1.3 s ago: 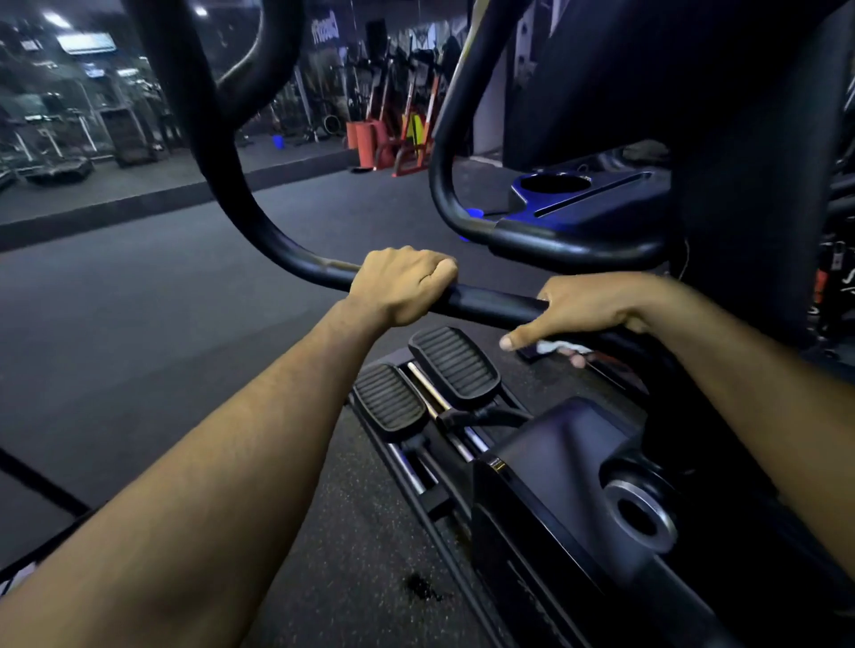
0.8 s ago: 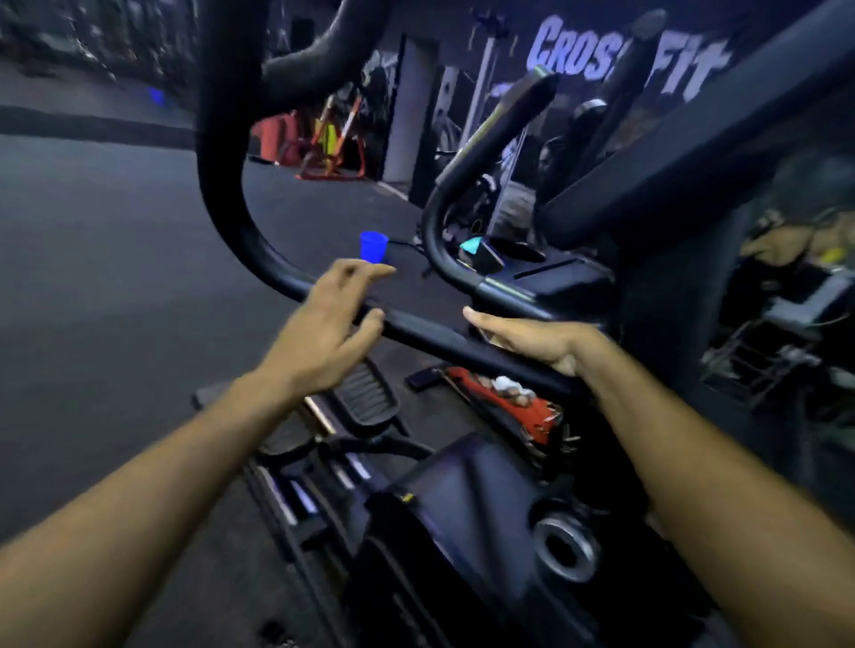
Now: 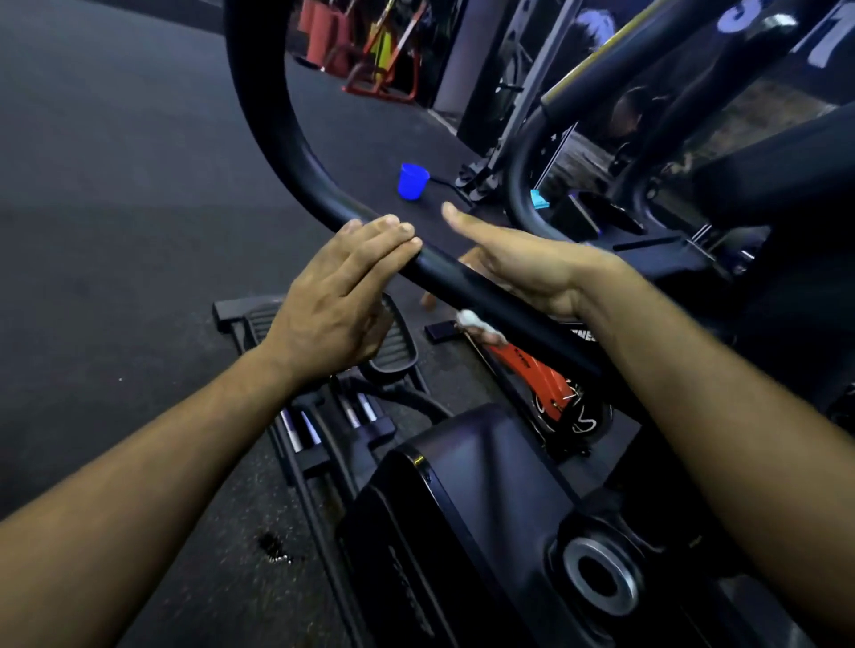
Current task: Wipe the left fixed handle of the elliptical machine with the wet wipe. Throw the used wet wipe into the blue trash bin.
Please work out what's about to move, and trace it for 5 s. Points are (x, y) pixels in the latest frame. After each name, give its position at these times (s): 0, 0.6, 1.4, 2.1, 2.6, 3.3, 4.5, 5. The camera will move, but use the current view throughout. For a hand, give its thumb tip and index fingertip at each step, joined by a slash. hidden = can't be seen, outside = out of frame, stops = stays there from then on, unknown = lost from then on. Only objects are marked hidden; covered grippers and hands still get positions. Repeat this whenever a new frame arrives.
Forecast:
white wet wipe: (478, 325) (418, 287) (303, 202) (241, 15) (311, 220) (532, 314) (129, 193) (187, 189)
left hand: (367, 293)/(402, 234) (255, 198)/(229, 118) (206, 203)/(206, 81) (188, 170)/(183, 30) (247, 197)/(240, 59) (365, 318)/(385, 211) (105, 174)/(89, 150) (170, 179)/(179, 170)
right hand: (436, 217)/(438, 324) (382, 161)/(385, 280) (300, 47)/(264, 188) outside (301, 130)/(292, 174) (534, 331)/(540, 301) (147, 176)/(155, 167) (201, 187)/(201, 184)

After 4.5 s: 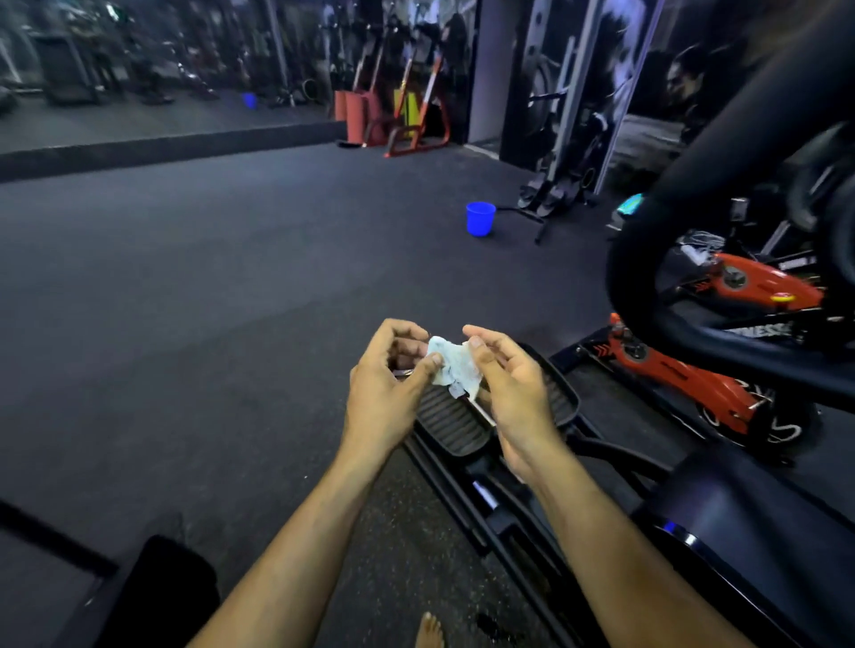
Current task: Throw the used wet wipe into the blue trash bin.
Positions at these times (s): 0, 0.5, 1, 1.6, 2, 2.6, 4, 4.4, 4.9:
white wet wipe: (454, 366) (416, 323) (421, 319) (312, 240) (324, 198) (348, 149) (443, 123) (464, 140) (480, 176)
left hand: (433, 356)/(426, 342) (402, 318)/(407, 308) (415, 307)/(415, 296) (308, 231)/(309, 228) (323, 190)/(322, 189) (348, 144)/(349, 142) (443, 122)/(443, 120) (463, 139)/(463, 137) (480, 174)/(480, 174)
right hand: (462, 346)/(457, 333) (425, 317)/(423, 314) (423, 315)/(424, 309) (315, 233)/(316, 229) (328, 191)/(330, 190) (351, 143)/(353, 141) (446, 124)/(447, 122) (467, 142)/(469, 137) (482, 179)/(483, 178)

